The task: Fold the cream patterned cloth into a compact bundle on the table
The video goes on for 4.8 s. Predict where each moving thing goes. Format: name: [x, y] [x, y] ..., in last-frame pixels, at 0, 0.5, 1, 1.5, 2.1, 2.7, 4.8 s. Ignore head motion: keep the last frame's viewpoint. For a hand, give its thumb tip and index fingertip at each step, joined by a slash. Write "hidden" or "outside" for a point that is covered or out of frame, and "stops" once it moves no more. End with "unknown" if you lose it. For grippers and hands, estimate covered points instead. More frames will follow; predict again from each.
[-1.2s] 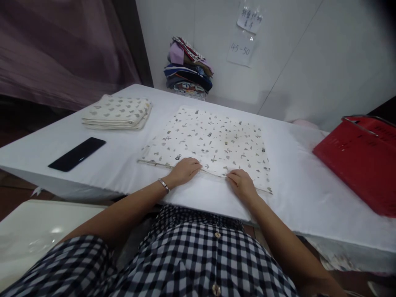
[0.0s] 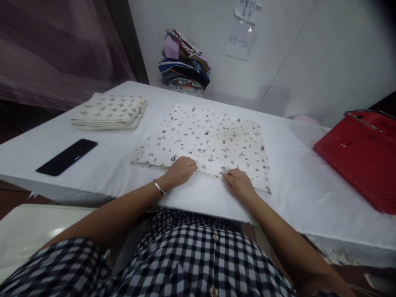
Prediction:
cream patterned cloth: [212, 139] [211, 139] [212, 139] [211, 139] [211, 138] [210, 139] [210, 150]
left hand: [194, 168]/[194, 171] [198, 173]/[197, 172] [201, 173]/[200, 172] [212, 174]/[211, 177] stops
right hand: [225, 178]/[222, 177] [226, 178]/[222, 179] [229, 176]/[226, 178] [228, 174]/[226, 177] [228, 176]/[226, 180] [212, 160]/[207, 151] [200, 116]/[202, 113]

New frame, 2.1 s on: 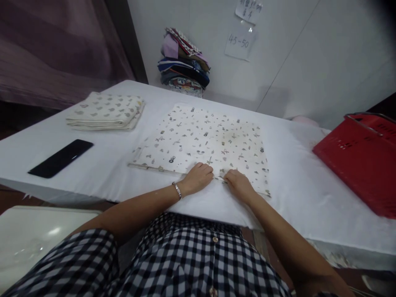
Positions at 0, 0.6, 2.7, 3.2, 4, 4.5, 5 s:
right hand: [227, 178]/[225, 182] [210, 162]/[206, 153] [199, 117]/[201, 113] [182, 115]/[184, 111] [234, 138]/[237, 134] [248, 154]/[250, 148] [218, 179]/[215, 174]

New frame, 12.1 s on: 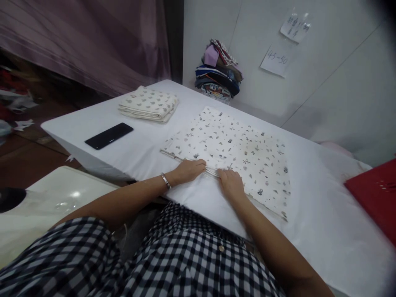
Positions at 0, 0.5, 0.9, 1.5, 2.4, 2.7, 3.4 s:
left hand: [204, 170]/[203, 170] [203, 171]/[203, 171] [200, 168]/[201, 169] [178, 159]/[182, 159] [164, 146]/[160, 147] [164, 145]/[161, 146] [170, 142]/[164, 142]
right hand: [220, 177]/[218, 172] [209, 173]/[209, 174] [210, 172]/[209, 172] [208, 174]/[206, 174] [209, 176]/[203, 171] stops

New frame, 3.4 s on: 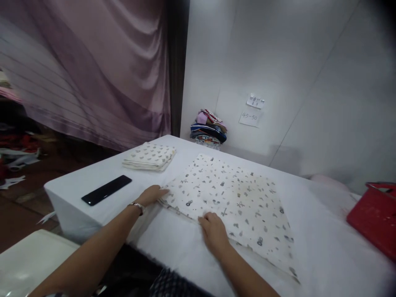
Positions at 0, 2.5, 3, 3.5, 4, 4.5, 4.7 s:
left hand: [168, 190]/[162, 190] [165, 189]/[159, 191] [162, 194]/[158, 190] [179, 177]/[176, 175] [183, 174]/[181, 175] [187, 169]/[185, 171] [187, 168]/[185, 170]

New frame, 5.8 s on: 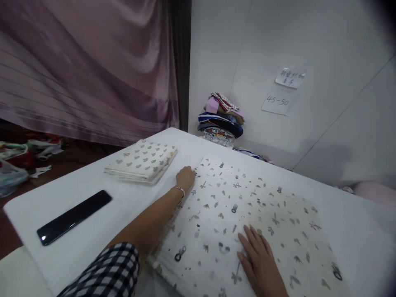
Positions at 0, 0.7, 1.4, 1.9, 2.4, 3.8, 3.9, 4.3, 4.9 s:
cream patterned cloth: [238, 219] [237, 218] [235, 215] [234, 215] [228, 218] [242, 209] [243, 211] [242, 214] [244, 216]
left hand: [194, 171]/[191, 172] [210, 170]/[208, 163] [212, 168]/[208, 164] [211, 166]/[208, 161] unknown
right hand: [241, 256]/[238, 233] [241, 255]/[236, 232] [286, 196]/[292, 190] [317, 211]/[315, 206] [307, 203]/[307, 198] outside outside outside outside

